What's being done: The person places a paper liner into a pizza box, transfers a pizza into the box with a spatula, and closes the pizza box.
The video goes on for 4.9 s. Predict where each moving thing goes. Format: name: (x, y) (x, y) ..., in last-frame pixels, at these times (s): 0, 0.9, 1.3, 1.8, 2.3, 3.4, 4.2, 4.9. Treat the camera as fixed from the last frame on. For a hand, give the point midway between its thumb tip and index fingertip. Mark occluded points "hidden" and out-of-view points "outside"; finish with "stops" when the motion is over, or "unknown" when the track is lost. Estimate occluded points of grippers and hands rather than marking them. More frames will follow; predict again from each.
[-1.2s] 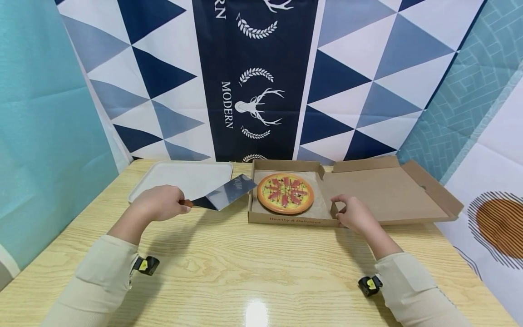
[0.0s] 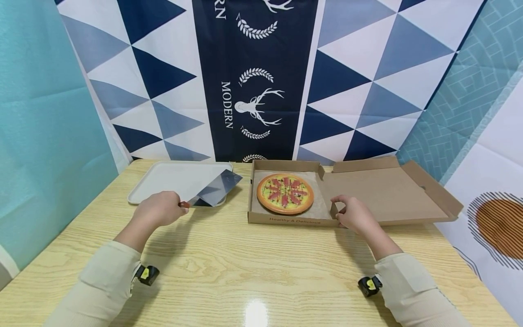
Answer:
left hand: (192, 214) (191, 207) (189, 205) (193, 200) (197, 200) (212, 199) (212, 197) (233, 190)

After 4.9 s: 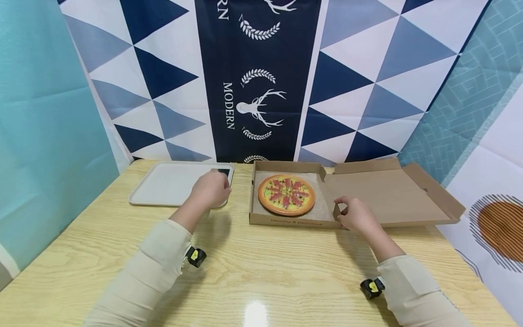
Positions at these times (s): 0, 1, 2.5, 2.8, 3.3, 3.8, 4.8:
left hand: (235, 191) (254, 197) (260, 189) (257, 186) (260, 187) (260, 190) (260, 197)
right hand: (346, 210) (355, 205) (431, 216) (420, 212) (408, 209) (406, 205) (401, 194)

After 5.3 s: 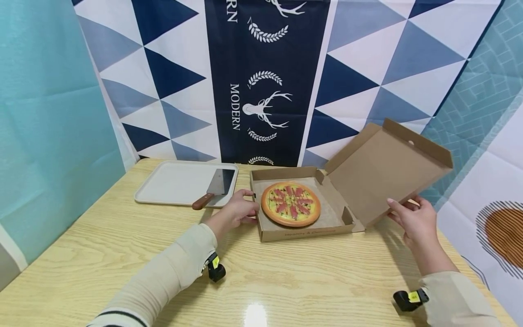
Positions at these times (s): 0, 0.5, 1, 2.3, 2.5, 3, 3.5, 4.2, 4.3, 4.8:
cardboard pizza box: (337, 195) (336, 195) (335, 194) (336, 194) (336, 194) (335, 194) (331, 193) (329, 192) stops
left hand: (265, 202) (267, 205) (266, 205) (260, 178) (260, 179) (259, 183) (258, 187) (256, 195) (256, 196) (255, 202)
right hand: (402, 194) (400, 192) (400, 193) (401, 193) (401, 193) (401, 192) (399, 189) (397, 184) (396, 184) (390, 181)

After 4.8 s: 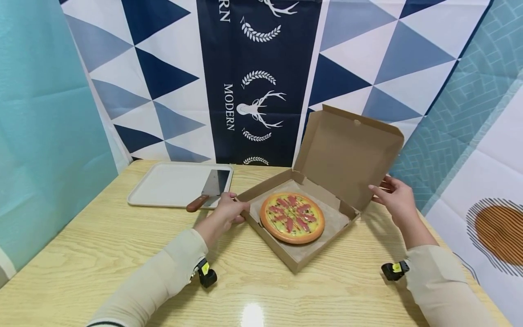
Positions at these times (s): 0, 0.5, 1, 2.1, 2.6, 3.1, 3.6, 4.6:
cardboard pizza box: (320, 192) (318, 192) (318, 191) (316, 192) (315, 191) (312, 191) (308, 190) (302, 189)
left hand: (251, 202) (252, 206) (252, 199) (260, 194) (259, 198) (258, 202) (256, 207) (259, 215)
right hand: (384, 180) (379, 178) (380, 180) (380, 179) (380, 169) (375, 166) (370, 164) (355, 159)

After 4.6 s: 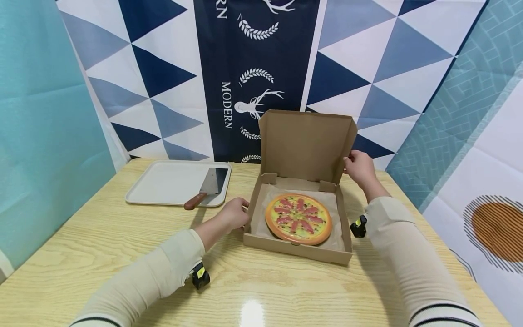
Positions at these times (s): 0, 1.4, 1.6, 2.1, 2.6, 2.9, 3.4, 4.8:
left hand: (257, 214) (264, 178) (265, 167) (264, 136) (266, 136) (266, 133) (269, 131) (268, 145)
right hand: (353, 157) (352, 160) (352, 160) (355, 159) (357, 153) (358, 150) (359, 146) (359, 162)

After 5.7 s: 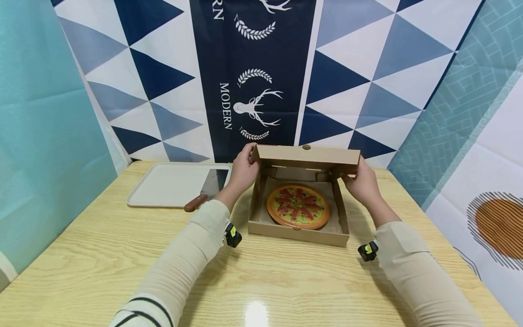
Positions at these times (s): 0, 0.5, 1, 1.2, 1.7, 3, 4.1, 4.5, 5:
left hand: (267, 153) (267, 165) (266, 158) (266, 156) (268, 151) (266, 185) (268, 205) stops
right hand: (355, 166) (355, 173) (355, 166) (357, 160) (362, 157) (356, 188) (349, 209) stops

